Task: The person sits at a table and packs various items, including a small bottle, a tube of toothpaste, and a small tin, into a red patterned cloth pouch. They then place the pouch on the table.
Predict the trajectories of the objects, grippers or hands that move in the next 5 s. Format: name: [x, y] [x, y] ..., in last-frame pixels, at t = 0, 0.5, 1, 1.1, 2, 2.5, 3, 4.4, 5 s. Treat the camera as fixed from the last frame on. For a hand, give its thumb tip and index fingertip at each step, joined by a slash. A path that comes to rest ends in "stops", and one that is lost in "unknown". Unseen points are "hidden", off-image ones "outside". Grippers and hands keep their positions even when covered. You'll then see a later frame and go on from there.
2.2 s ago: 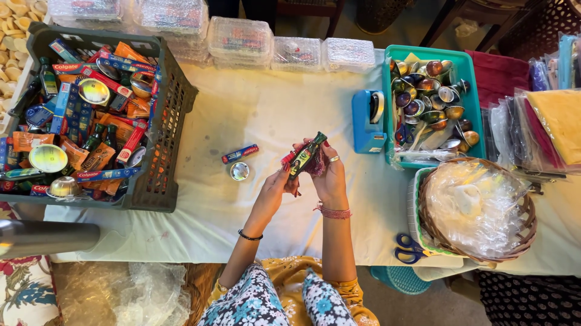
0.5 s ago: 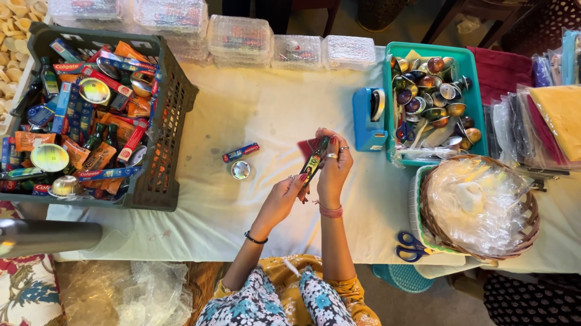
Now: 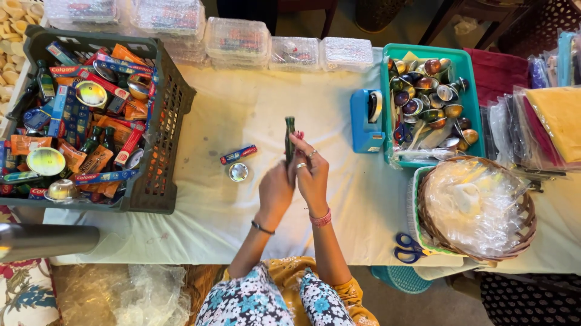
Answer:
small dark green bottle: [290, 145] [293, 154] [314, 175] [320, 178] [321, 148] [342, 176] stops
red patterned cloth: [298, 139] [288, 149] [305, 155] [322, 156] [326, 160] [361, 166] [290, 145] [286, 155] [294, 150]
small round foil-topped tin: [238, 172] [238, 172] [238, 172] [238, 172] [238, 172] [239, 171] hidden [275, 154] [288, 160]
left hand: [294, 168]/[292, 174] [296, 173]/[287, 177] [315, 195]/[305, 200] [316, 196]/[311, 204] [259, 169]/[239, 164] [254, 181]/[238, 166] [284, 156]/[286, 147] [272, 154]/[271, 145] [294, 165]/[286, 147]
right hand: [300, 155]/[293, 139] [296, 154]/[297, 135] [323, 143]/[318, 136] [331, 142]/[320, 137] [334, 154]/[327, 160] [363, 163]/[360, 161] [291, 151]/[293, 131] [290, 158]/[289, 151] [299, 153]/[296, 150]

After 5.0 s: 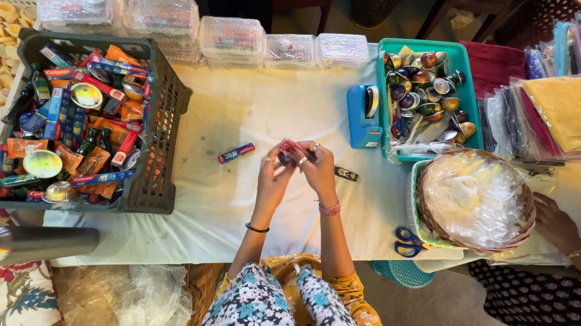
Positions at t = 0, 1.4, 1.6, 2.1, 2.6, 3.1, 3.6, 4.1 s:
red patterned cloth: [290, 148] [270, 152] [265, 147] [259, 155] [278, 153] [288, 148] [284, 152] [279, 153]
small round foil-topped tin: [284, 158] [264, 146] hidden hidden hidden hidden hidden hidden
left hand: [290, 162]/[282, 145] [255, 151]/[276, 145] [262, 155]/[275, 152] [270, 161]/[277, 153] [274, 158]/[282, 149] [278, 157]/[286, 141] [276, 155]/[283, 139] [270, 157]/[276, 144]
right hand: [295, 150]/[291, 147] [281, 161]/[276, 148] [277, 166]/[265, 150] [273, 166]/[264, 147] [287, 161]/[283, 150] [299, 160]/[291, 148] [299, 167]/[288, 154] [291, 166]/[281, 152]

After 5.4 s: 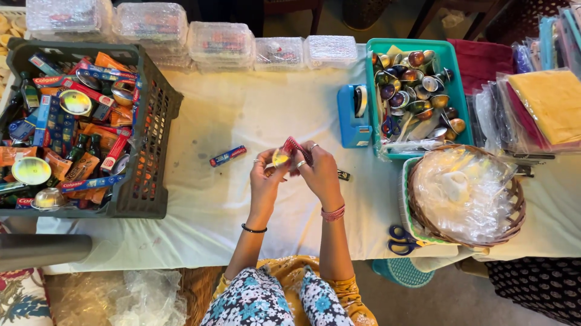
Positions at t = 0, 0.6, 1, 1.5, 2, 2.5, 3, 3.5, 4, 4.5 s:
red patterned cloth: [291, 148] [287, 154] [284, 143] [272, 149] [281, 160] [260, 158] [267, 151] [269, 155] [269, 151] [271, 150]
small round foil-topped tin: [281, 158] [275, 161] [277, 152] hidden hidden hidden hidden hidden [266, 165] [265, 164]
left hand: [283, 162]/[276, 151] [278, 161]/[273, 152] [278, 162]/[274, 142] [265, 157]/[269, 147] [272, 159]/[277, 151] [255, 160]/[264, 151] [247, 159]/[262, 140] [249, 167]/[262, 143] [246, 168]/[258, 143] [239, 166]/[257, 145]
right hand: [299, 152]/[299, 152] [290, 159]/[293, 162] [292, 151]/[285, 133] [282, 167]/[275, 143] [292, 169]/[279, 152] [268, 175]/[264, 160] [274, 160]/[271, 149] [270, 157]/[273, 153] [267, 158]/[274, 154] [273, 154]/[274, 150]

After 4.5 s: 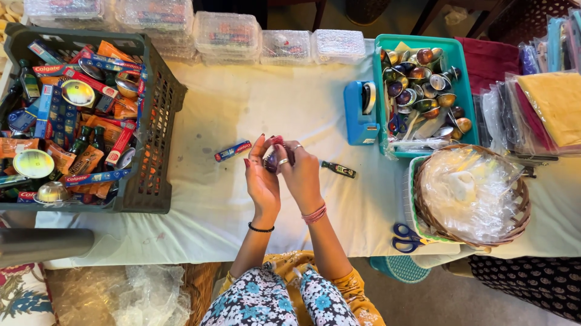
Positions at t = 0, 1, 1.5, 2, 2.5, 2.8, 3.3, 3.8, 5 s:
red patterned cloth: [276, 144] [277, 140] [311, 156] [328, 159] [300, 141] [284, 137] [323, 146] [308, 137] [293, 142]
small round foil-topped tin: [271, 158] [268, 142] [295, 164] [323, 186] stops
small red and blue toothpaste box: [233, 150] [233, 150] [233, 150] [245, 151] [301, 166] [295, 139] [310, 168] [309, 156] [309, 130]
left hand: [243, 160]/[261, 139] [270, 150]/[272, 139] [286, 171]/[267, 156] [243, 163]/[239, 154] [301, 175]/[297, 153] [291, 160]/[281, 142] [308, 183]/[298, 183] [306, 170]/[305, 184] [281, 152]/[298, 174]
right hand: [278, 148]/[279, 145] [279, 148]/[277, 136] [313, 158]/[309, 151] [328, 163]/[327, 156] [305, 142]/[308, 130] [297, 141]/[295, 137] [337, 136]/[322, 138] [321, 133]/[307, 137] [312, 136]/[301, 142]

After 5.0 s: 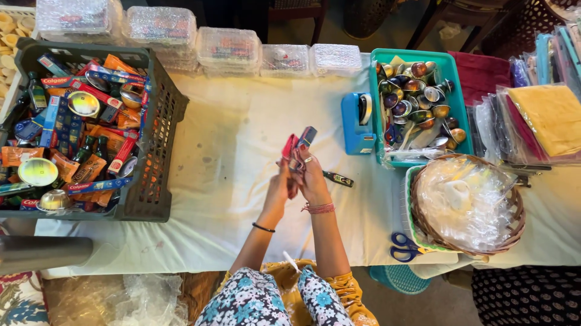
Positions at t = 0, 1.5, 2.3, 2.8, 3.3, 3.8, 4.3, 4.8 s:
red patterned cloth: [290, 152] [300, 155] [318, 156] [312, 153] [293, 155] [326, 156] [309, 155] [298, 157]
small red and blue toothpaste box: [305, 141] [289, 147] [305, 175] [306, 173] [307, 138] [312, 176] [314, 150] [306, 147]
left hand: [279, 162]/[296, 184] [282, 167]/[290, 178] [300, 182]/[295, 192] [303, 183]/[298, 197] [283, 159]/[295, 178] [309, 186]/[302, 189] [301, 173]/[298, 181] [295, 172]/[295, 181]
right hand: [309, 147]/[299, 152] [323, 156]/[294, 140] [322, 143]/[314, 152] [324, 142]/[310, 140] [308, 145]/[297, 142] [335, 142]/[322, 146] [315, 145]/[306, 145] [308, 148]/[297, 148]

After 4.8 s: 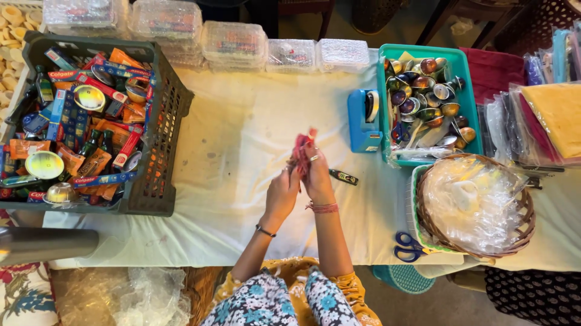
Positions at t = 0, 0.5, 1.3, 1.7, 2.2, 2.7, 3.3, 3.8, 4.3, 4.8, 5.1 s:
red patterned cloth: [300, 152] [293, 151] [287, 167] [295, 163] [315, 138] [318, 141] [274, 157] [313, 146] [302, 141] [289, 159] [308, 149]
small red and blue toothpaste box: [309, 143] [300, 129] [284, 159] [272, 150] [305, 156] [315, 165] [283, 135] [293, 157] [294, 160] [294, 143] [304, 170]
left hand: [297, 168]/[297, 177] [292, 158]/[294, 176] [283, 142]/[287, 133] [264, 147]/[257, 137] [301, 169]/[300, 149] [314, 184]/[311, 163] [293, 164]/[240, 135] [287, 168]/[279, 153] [296, 172]/[289, 155] [301, 171]/[289, 154] [312, 182]/[303, 161]
right hand: [311, 143]/[300, 144] [308, 142]/[292, 142] [293, 150]/[282, 162] [299, 148]/[290, 155] [318, 141]/[320, 130] [330, 139]/[317, 138] [296, 151]/[288, 155] [318, 150]/[311, 150] [313, 141]/[302, 147] [298, 154]/[291, 158] [313, 149]/[306, 154]

